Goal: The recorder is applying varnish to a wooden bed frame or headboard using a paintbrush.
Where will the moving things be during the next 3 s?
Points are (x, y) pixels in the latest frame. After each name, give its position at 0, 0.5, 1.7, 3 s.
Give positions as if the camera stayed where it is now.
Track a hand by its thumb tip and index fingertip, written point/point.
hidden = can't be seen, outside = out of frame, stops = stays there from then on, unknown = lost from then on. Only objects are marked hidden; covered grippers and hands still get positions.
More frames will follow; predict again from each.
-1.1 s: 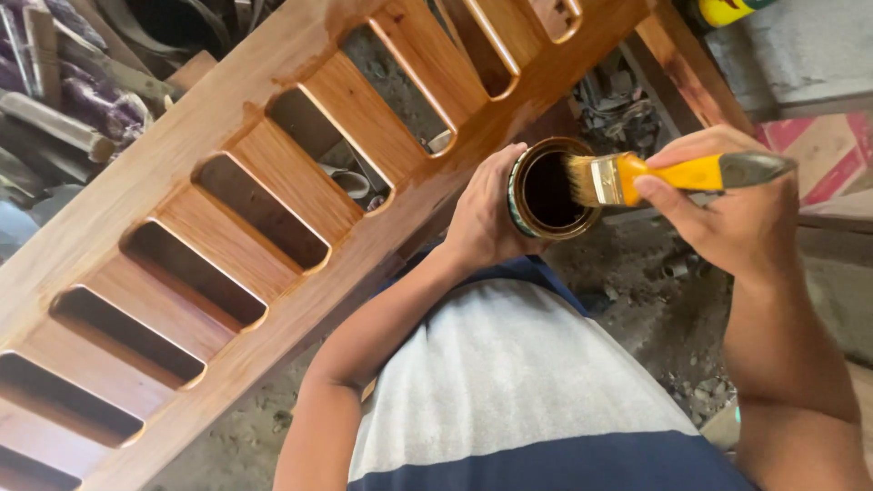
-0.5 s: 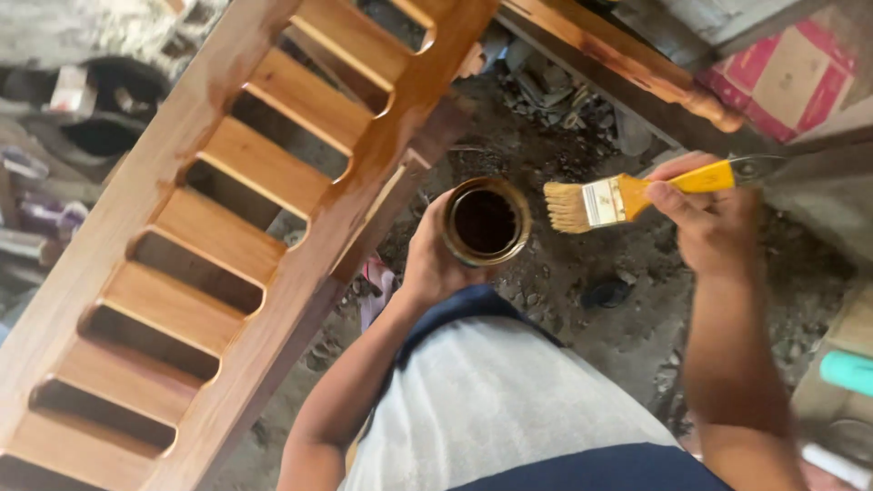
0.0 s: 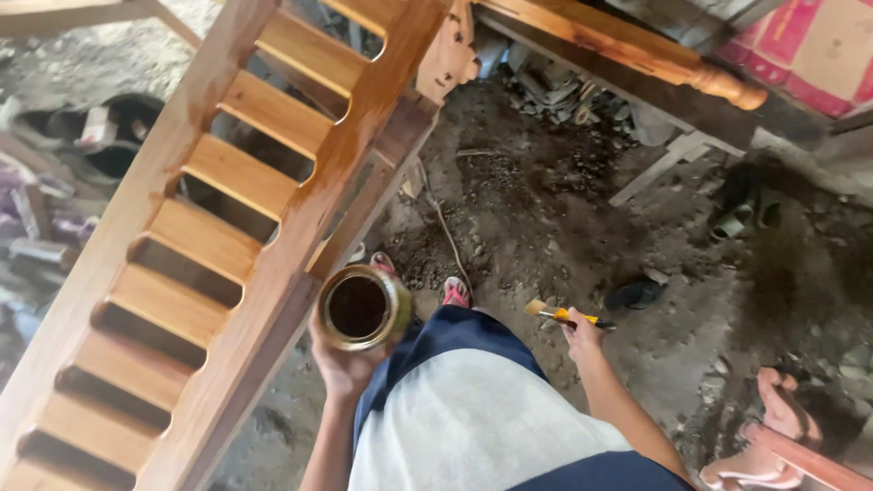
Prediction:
open varnish can: (363, 307) (337, 277) (346, 255) (132, 306)
yellow-handled paintbrush: (566, 316) (550, 253) (538, 144) (101, 306)
left hand: (313, 308)/(345, 284) (368, 303)/(308, 267) (395, 282)/(302, 253) (166, 312)/(95, 320)
right hand: (570, 303)/(572, 304) (551, 247)/(552, 248) (538, 142)/(542, 137) (122, 324)/(102, 328)

